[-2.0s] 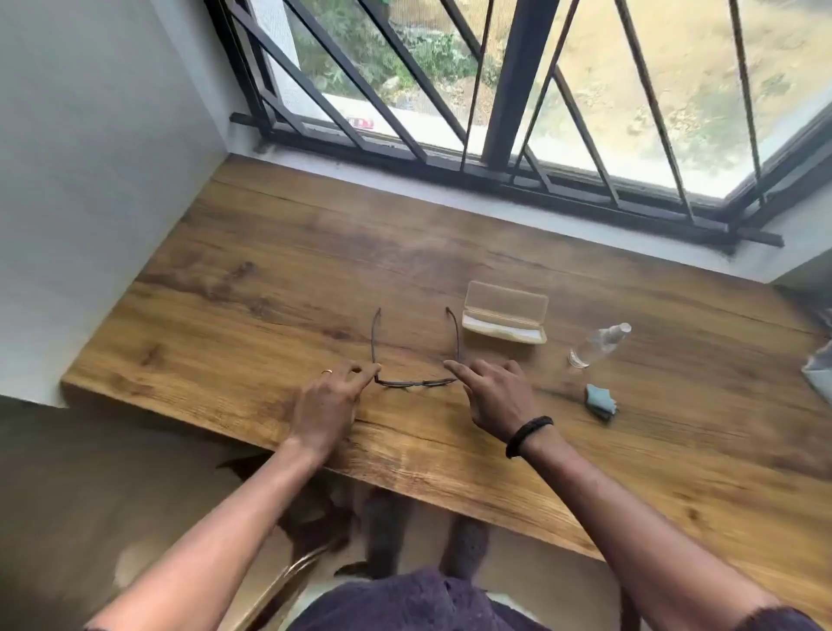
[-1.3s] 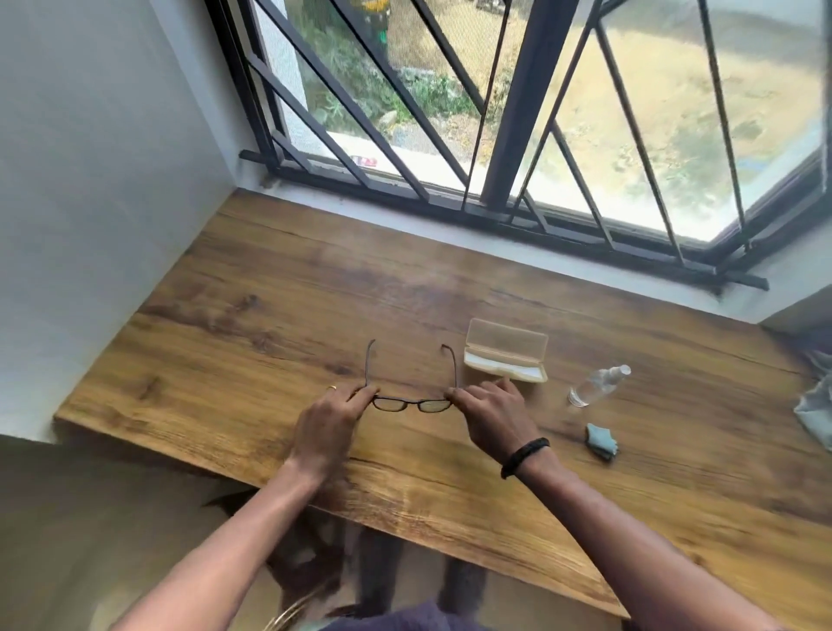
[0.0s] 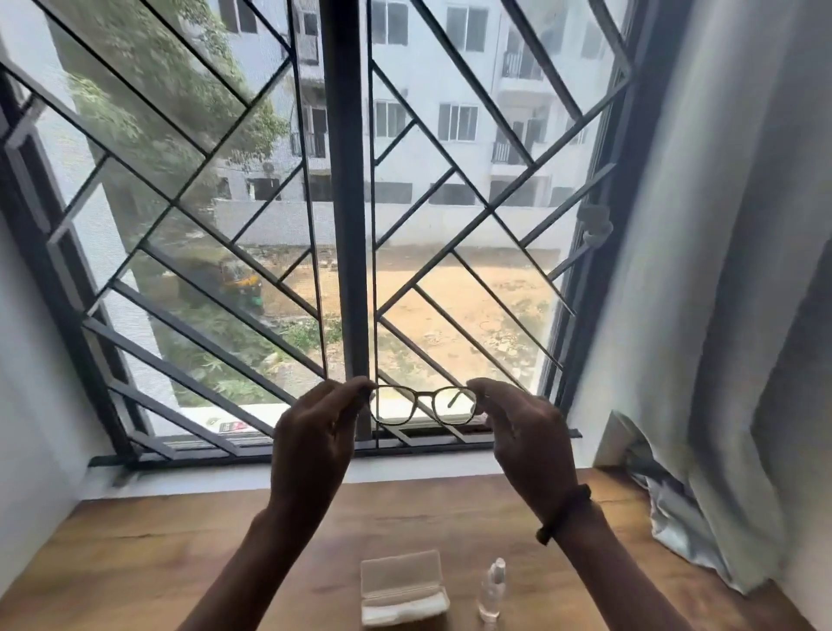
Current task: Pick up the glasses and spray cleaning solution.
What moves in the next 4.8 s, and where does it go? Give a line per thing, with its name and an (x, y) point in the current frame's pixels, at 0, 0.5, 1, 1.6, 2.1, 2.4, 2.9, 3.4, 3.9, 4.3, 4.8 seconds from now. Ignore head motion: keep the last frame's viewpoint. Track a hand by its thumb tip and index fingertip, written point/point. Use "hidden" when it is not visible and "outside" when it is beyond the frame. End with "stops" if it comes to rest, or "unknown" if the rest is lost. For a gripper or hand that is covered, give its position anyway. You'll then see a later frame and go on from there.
dark-framed glasses: (424, 401) (461, 404) (462, 431) (442, 447) (430, 443) (430, 439) (427, 442) (419, 444) (426, 450) (427, 457) (424, 466)
small clear spray bottle: (493, 591) (493, 591) (493, 591) (481, 569) (488, 555) (459, 544) (412, 529) (419, 547) (487, 537) (486, 539) (436, 474)
left hand: (361, 395)/(367, 382) (394, 395)/(402, 387) (397, 417)/(404, 415) (378, 434)/(386, 428) (368, 436)/(374, 425) (369, 436)/(374, 425) (362, 441)/(365, 429) (354, 445)/(356, 429) (353, 455)/(363, 436) (356, 459)/(366, 443) (360, 466)/(367, 449)
right hand: (485, 394)/(473, 380) (555, 520)/(569, 487) (484, 621)/(502, 559) (478, 592)/(482, 535) (473, 564)/(490, 509) (431, 544)/(455, 490) (378, 535)/(393, 467) (385, 552)/(398, 483) (454, 533)/(474, 470) (447, 542)/(468, 464) (427, 470)/(421, 454)

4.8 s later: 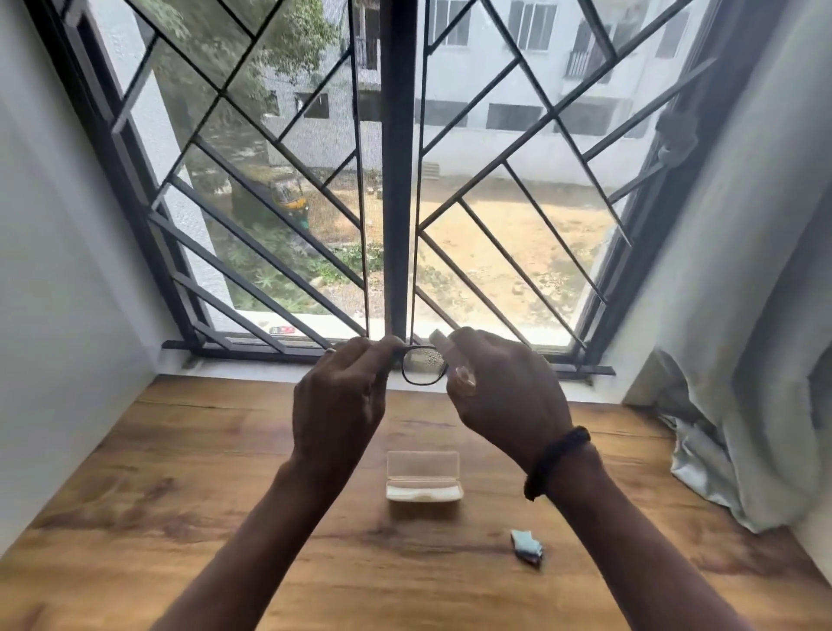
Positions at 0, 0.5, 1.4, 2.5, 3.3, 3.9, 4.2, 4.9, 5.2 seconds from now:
dark-framed glasses: (450, 360) (418, 354) (418, 363) (436, 358) (443, 363) (436, 357) (440, 358) (437, 372) (436, 380)
small clear spray bottle: (460, 370) (447, 349) (444, 404) (395, 479) (392, 451) (415, 471) (418, 471) (504, 461) (501, 481)
left hand: (389, 354)/(397, 339) (376, 379)/(372, 378) (386, 381)/(402, 373) (377, 352)/(380, 338) (376, 355)/(388, 344) (366, 353)/(381, 349) (368, 354)/(384, 349) (372, 364)/(383, 357) (374, 369)/(388, 361)
right hand: (452, 365)/(448, 350) (437, 350)/(440, 350) (421, 366)/(417, 359) (394, 449)/(410, 385) (397, 413)/(413, 359) (437, 427)/(464, 367) (446, 426)/(471, 371) (498, 452)/(504, 445) (487, 490)/(498, 475)

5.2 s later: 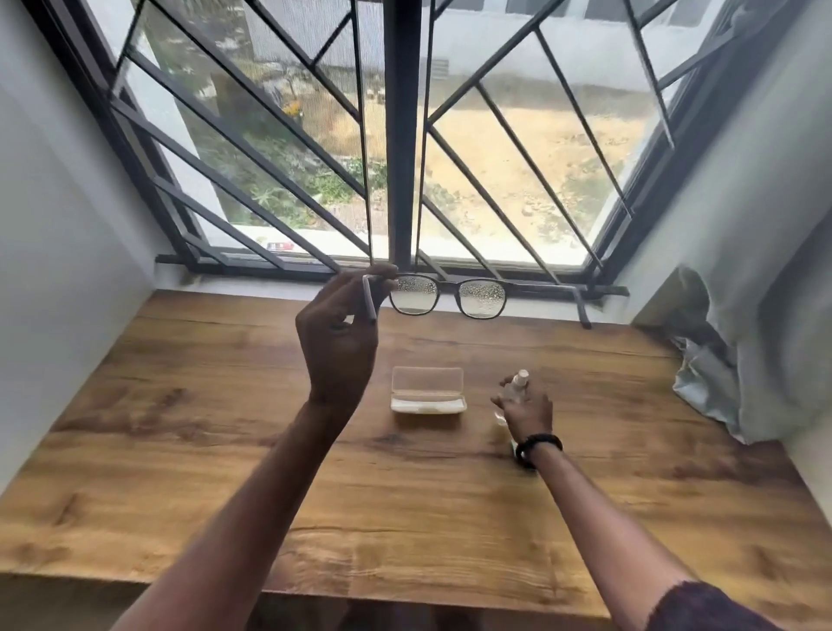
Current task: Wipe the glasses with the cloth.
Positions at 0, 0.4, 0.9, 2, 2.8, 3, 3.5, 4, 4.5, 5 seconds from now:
dark-framed glasses: (447, 291) (449, 297) (448, 296) (464, 300) (445, 298) (448, 299) (441, 285) (445, 294) (438, 293) (433, 302)
small blue-green cloth: (524, 457) (523, 452) (523, 447) (486, 226) (413, 287) (427, 279) (407, 252) (429, 272) (397, 284) (498, 286)
left hand: (379, 279)/(393, 270) (384, 285)/(397, 270) (384, 284)/(396, 272) (393, 293)/(404, 278) (380, 291)/(387, 280) (380, 294)/(389, 284) (375, 290)/(383, 276) (375, 297)/(387, 281) (370, 296)/(379, 288) (350, 305)/(366, 292)
right hand: (492, 404)/(503, 391) (493, 413)/(501, 396) (531, 461)/(529, 437) (472, 297)/(473, 292) (424, 317)/(414, 319) (437, 314)/(433, 309) (419, 297)/(396, 277) (440, 309)/(429, 290) (416, 315)/(399, 304) (500, 300)/(496, 288)

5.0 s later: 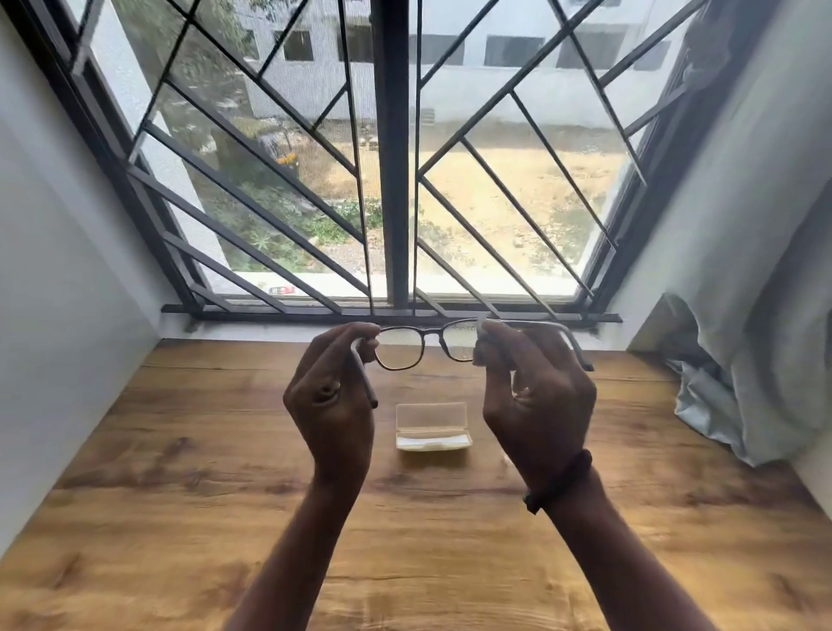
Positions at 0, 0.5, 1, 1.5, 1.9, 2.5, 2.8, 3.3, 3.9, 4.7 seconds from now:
dark-framed glasses: (433, 340) (435, 341) (426, 354) (424, 352) (434, 356) (437, 358) (441, 357) (438, 357) (451, 355) (442, 344)
small blue-green cloth: (485, 345) (456, 339) (473, 356) (456, 356) (478, 351) (465, 353) (436, 352) (437, 351) (406, 362) (428, 350)
left hand: (355, 346)/(370, 334) (363, 336)/(376, 329) (356, 352)/(371, 343) (356, 350)/(365, 339) (362, 357)/(381, 346) (367, 359)/(377, 350) (370, 359)/(378, 346) (367, 359)/(377, 345) (388, 371)/(394, 354) (422, 370)/(412, 360)
right hand: (495, 336)/(491, 325) (456, 345)/(456, 321) (473, 370)/(464, 345) (457, 370)/(449, 348) (477, 360)/(471, 338) (471, 357)/(469, 337) (436, 363)/(431, 343) (434, 362)/(431, 339) (424, 365)/(404, 352) (426, 355)/(422, 348)

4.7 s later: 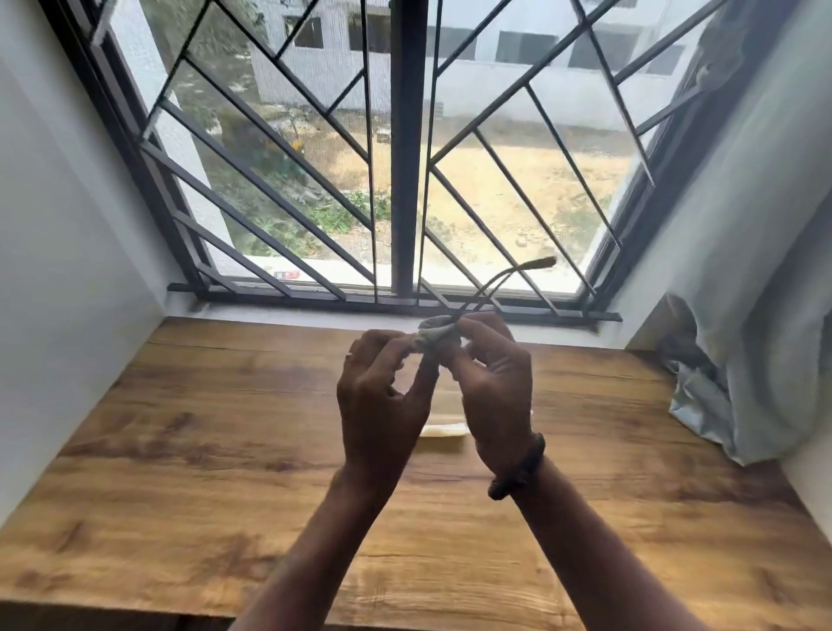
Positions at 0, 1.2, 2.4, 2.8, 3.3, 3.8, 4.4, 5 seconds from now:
dark-framed glasses: (450, 325) (443, 353) (441, 352) (444, 363) (453, 380) (446, 377) (454, 365) (451, 346)
small blue-green cloth: (437, 330) (515, 304) (460, 367) (473, 370) (515, 374) (507, 369) (508, 371) (460, 344)
left hand: (429, 350)/(420, 341) (445, 366)/(442, 361) (439, 371)/(438, 362) (456, 383)/(449, 375) (383, 354)/(393, 362) (395, 353)/(400, 359) (421, 336)/(419, 333) (433, 353)/(427, 346)
right hand: (434, 336)/(431, 328) (512, 307)/(500, 304) (454, 376)/(445, 362) (462, 377)/(456, 368) (509, 374)/(504, 374) (502, 371)/(496, 367) (499, 370)/(503, 363) (455, 349)/(452, 339)

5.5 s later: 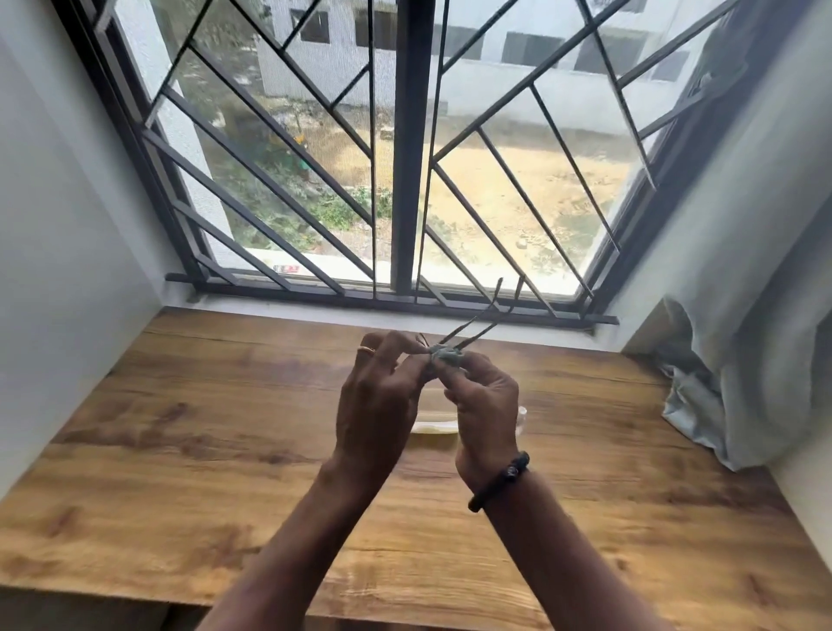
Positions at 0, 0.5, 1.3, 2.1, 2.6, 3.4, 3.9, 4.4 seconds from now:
dark-framed glasses: (439, 349) (450, 363) (429, 379) (429, 371) (432, 379) (456, 378) (447, 367) (445, 373)
small blue-green cloth: (445, 356) (477, 353) (518, 335) (441, 376) (438, 380) (463, 373) (459, 348) (425, 371)
left hand: (430, 367)/(423, 361) (444, 378)/(437, 367) (409, 378)/(411, 367) (383, 343)/(383, 343) (385, 353)/(390, 364) (398, 370)/(401, 356) (391, 370)/(391, 356) (396, 370)/(400, 356)
right hand: (435, 365)/(435, 356) (467, 352)/(462, 347) (521, 319)/(519, 321) (441, 379)/(439, 360) (446, 379)/(441, 381) (452, 364)/(453, 373) (450, 346)/(467, 334) (433, 362)/(429, 364)

